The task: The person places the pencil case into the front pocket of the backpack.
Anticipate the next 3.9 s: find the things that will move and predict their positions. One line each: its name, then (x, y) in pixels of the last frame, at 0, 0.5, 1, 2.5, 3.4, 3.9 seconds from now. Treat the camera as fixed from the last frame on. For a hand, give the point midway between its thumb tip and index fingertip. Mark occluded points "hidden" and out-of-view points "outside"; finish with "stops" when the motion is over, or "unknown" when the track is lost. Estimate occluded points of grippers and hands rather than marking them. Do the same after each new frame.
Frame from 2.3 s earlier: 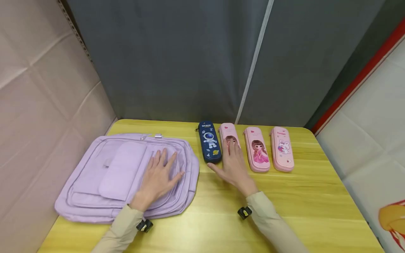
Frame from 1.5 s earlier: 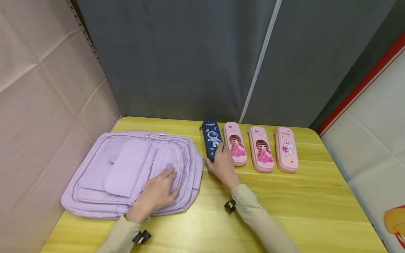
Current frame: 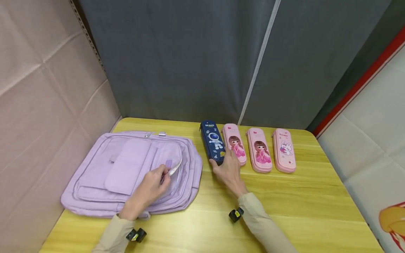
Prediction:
navy astronaut pencil case: (213, 142) (206, 145) (193, 154) (152, 175) stops
left hand: (166, 177) (156, 171) (146, 166) (135, 161) stops
right hand: (218, 154) (214, 158) (205, 167) (165, 178) (173, 173) (197, 159)

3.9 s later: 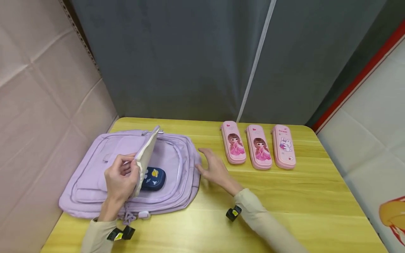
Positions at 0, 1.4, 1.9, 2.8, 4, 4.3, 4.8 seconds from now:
pink princess pencil case: (234, 142) (233, 142) (233, 142) (208, 140) (171, 156) (164, 153) (158, 154)
right hand: (196, 158) (237, 155) (237, 155) (217, 156) (189, 161) (184, 157) (174, 158)

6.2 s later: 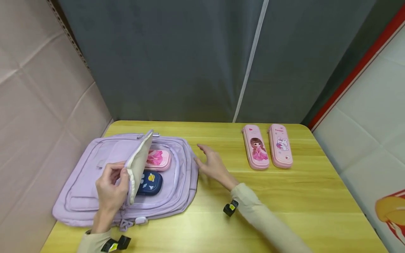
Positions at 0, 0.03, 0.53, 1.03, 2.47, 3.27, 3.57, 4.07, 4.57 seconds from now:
pink princess pencil case: (256, 147) (256, 147) (256, 147) (256, 147) (255, 143) (227, 141) (212, 145) (185, 163) (175, 176)
right hand: (196, 152) (197, 152) (225, 146) (247, 148) (260, 158) (236, 157) (223, 161) (203, 177) (197, 183)

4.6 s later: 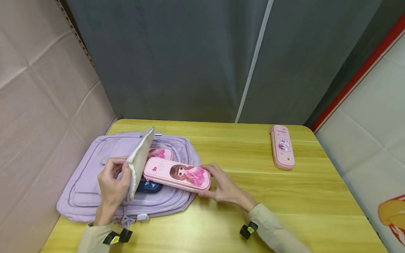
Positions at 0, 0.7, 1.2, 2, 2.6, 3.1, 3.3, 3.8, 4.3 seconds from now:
pink princess pencil case: (177, 174) (167, 170) (157, 169) stops
left hand: (123, 165) (128, 163) (130, 162) (135, 162) stops
right hand: (199, 182) (190, 176) (180, 173) (165, 171) (174, 168) (204, 154) (217, 148) (254, 144) (281, 150)

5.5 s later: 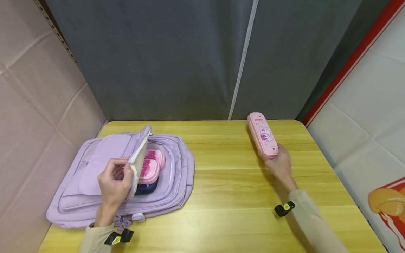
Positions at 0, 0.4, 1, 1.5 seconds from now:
pink bunny pencil case: (263, 135) (249, 132) (223, 134) hidden
right hand: (271, 149) (257, 147) (234, 148) unknown

